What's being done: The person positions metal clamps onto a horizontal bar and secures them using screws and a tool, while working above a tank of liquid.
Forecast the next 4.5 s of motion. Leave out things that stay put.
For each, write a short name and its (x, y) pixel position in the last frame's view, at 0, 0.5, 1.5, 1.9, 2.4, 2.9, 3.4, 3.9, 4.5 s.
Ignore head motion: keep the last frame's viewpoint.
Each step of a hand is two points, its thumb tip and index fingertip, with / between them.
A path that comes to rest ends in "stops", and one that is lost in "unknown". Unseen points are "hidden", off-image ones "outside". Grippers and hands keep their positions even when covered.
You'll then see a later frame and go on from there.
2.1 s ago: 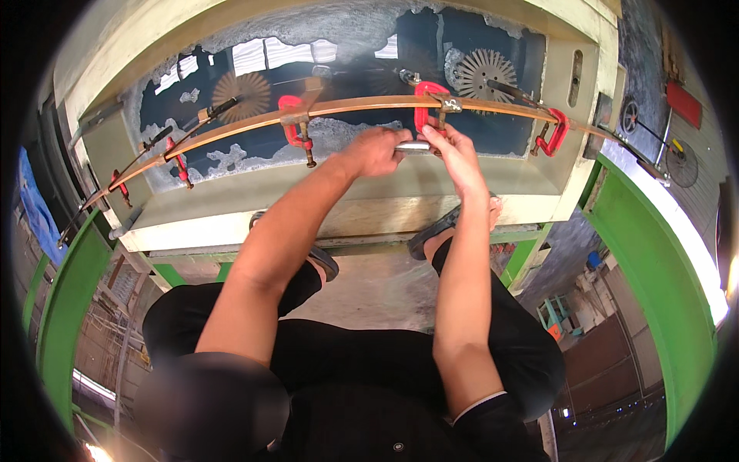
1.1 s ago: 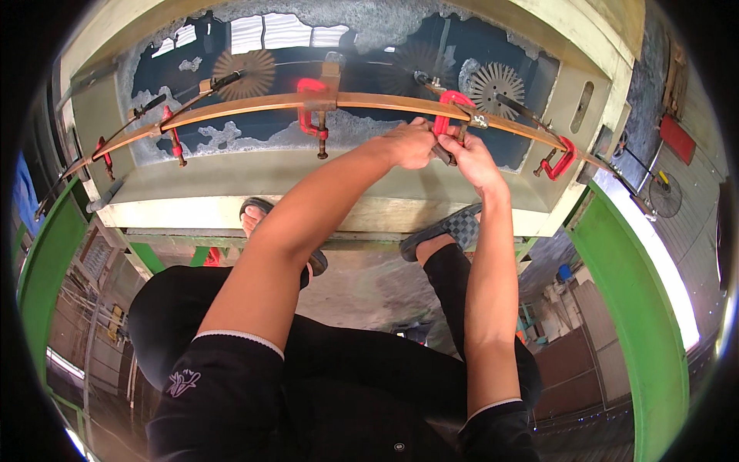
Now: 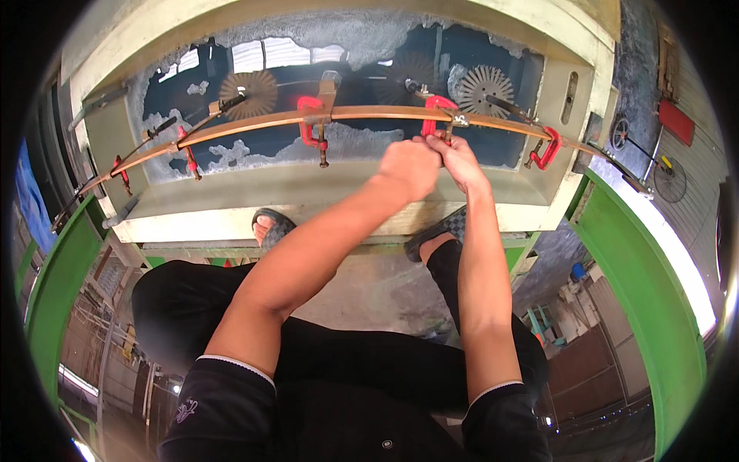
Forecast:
silver socket wrench: (429, 158) (427, 159) (427, 160) (431, 161) (415, 163) (426, 158) stops
left hand: (424, 171)/(416, 164) (417, 164)/(410, 156) (422, 168)/(410, 154) (430, 171)/(412, 158) (410, 173)/(396, 162) (422, 163)/(422, 156) (415, 165)/(404, 156) (432, 175)/(415, 150) (442, 170)/(415, 161)
right hand: (429, 135)/(422, 135) (457, 153)/(448, 152) (434, 166)/(437, 154) (437, 166)/(432, 154) (429, 165)/(428, 154) (429, 165)/(439, 157) (433, 165)/(440, 156) (441, 151)/(437, 149) (435, 145)/(434, 149)

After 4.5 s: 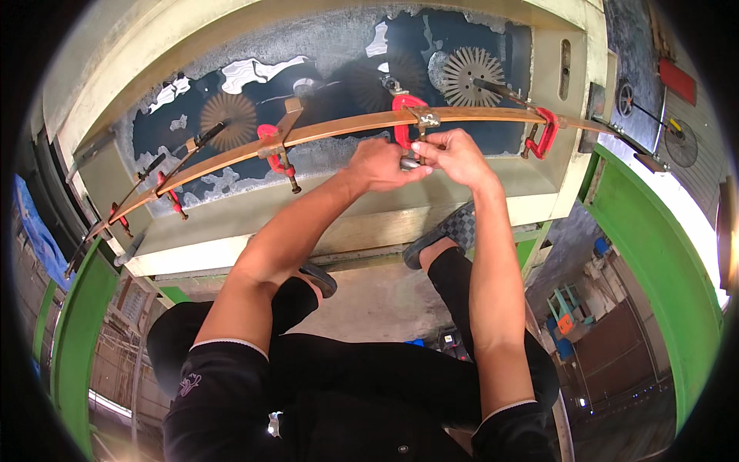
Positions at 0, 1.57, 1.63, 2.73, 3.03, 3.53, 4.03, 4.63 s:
silver socket wrench: (409, 163) (397, 166) (397, 169) (411, 161) (412, 167) (414, 176) (416, 184) (467, 144)
left hand: (427, 174)/(399, 166) (420, 167)/(375, 177) (421, 169)/(372, 177) (425, 168)/(391, 166) (419, 166)/(384, 173) (399, 170)/(378, 175) (429, 200)/(399, 199) (484, 154)/(481, 154)
right hand: (415, 147)/(416, 151) (400, 145)/(406, 150) (400, 148)/(405, 151) (411, 144)/(415, 146) (403, 145)/(407, 144) (396, 147)/(401, 148) (407, 145)/(416, 148) (536, 142)/(544, 143)

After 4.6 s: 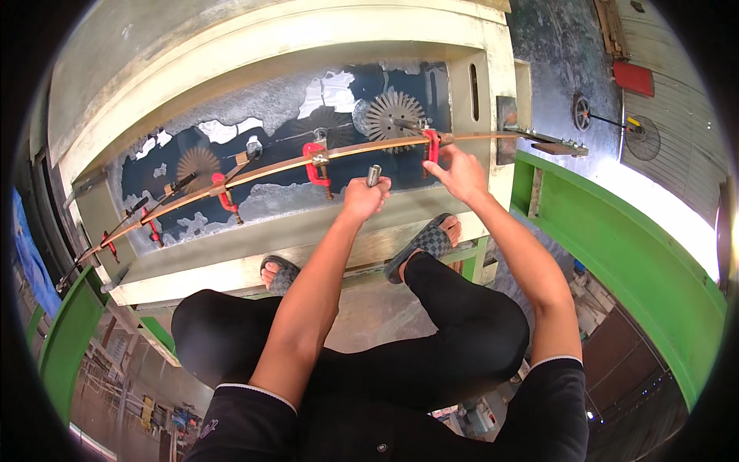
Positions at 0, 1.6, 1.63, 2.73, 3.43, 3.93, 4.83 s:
silver socket wrench: (373, 177) (404, 171) (406, 170) (389, 175) (398, 171) (413, 170) (415, 169)
red C-clamp: (432, 149) (413, 148) (414, 148) (396, 152) (406, 149) (423, 147) (425, 148)
left hand: (388, 183)/(389, 184) (404, 146)/(413, 146) (404, 145)/(414, 145) (386, 153)/(392, 150) (397, 147)/(401, 144) (413, 143)/(416, 140) (416, 142)/(422, 142)
right hand: (431, 163)/(444, 162) (422, 176)/(425, 172) (423, 176)/(425, 172) (409, 180)/(412, 178) (418, 177)/(417, 175) (429, 176)/(436, 173) (452, 176)/(428, 178)

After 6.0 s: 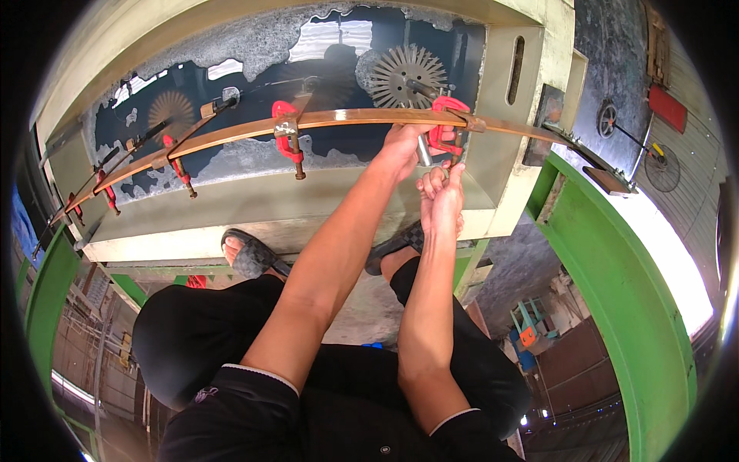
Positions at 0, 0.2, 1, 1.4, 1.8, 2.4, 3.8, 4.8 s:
silver socket wrench: (424, 150) (420, 153) (415, 154) (393, 149) (431, 162) (446, 162) hidden (447, 161)
left hand: (437, 117)/(443, 117) (435, 120)/(442, 121) (440, 126)/(442, 123) (419, 135)/(419, 137) (423, 172)/(427, 158) (444, 172)/(442, 160) (439, 182)/(432, 174) (439, 161)/(443, 149)
right hand: (465, 165)/(444, 166) (467, 165)/(446, 167) (468, 164)/(448, 164) (472, 161)/(449, 158) (444, 143)/(442, 138) (443, 143)/(436, 140) (445, 143)/(441, 146) (456, 154)/(456, 148)

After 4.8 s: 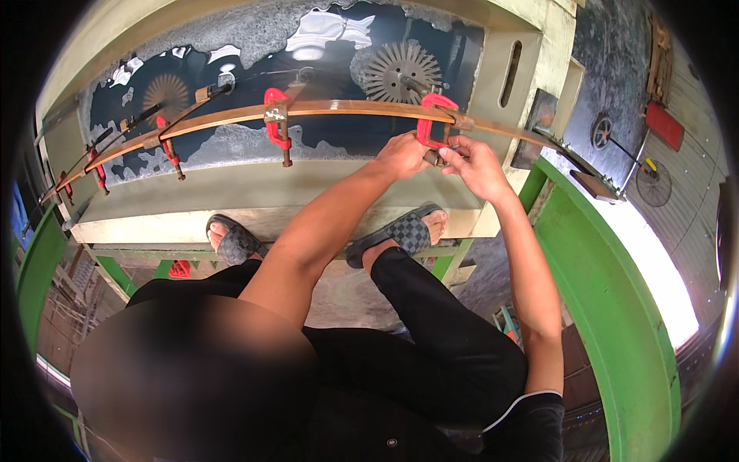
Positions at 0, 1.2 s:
left hand: (425, 158)/(431, 146) (430, 168)/(421, 159)

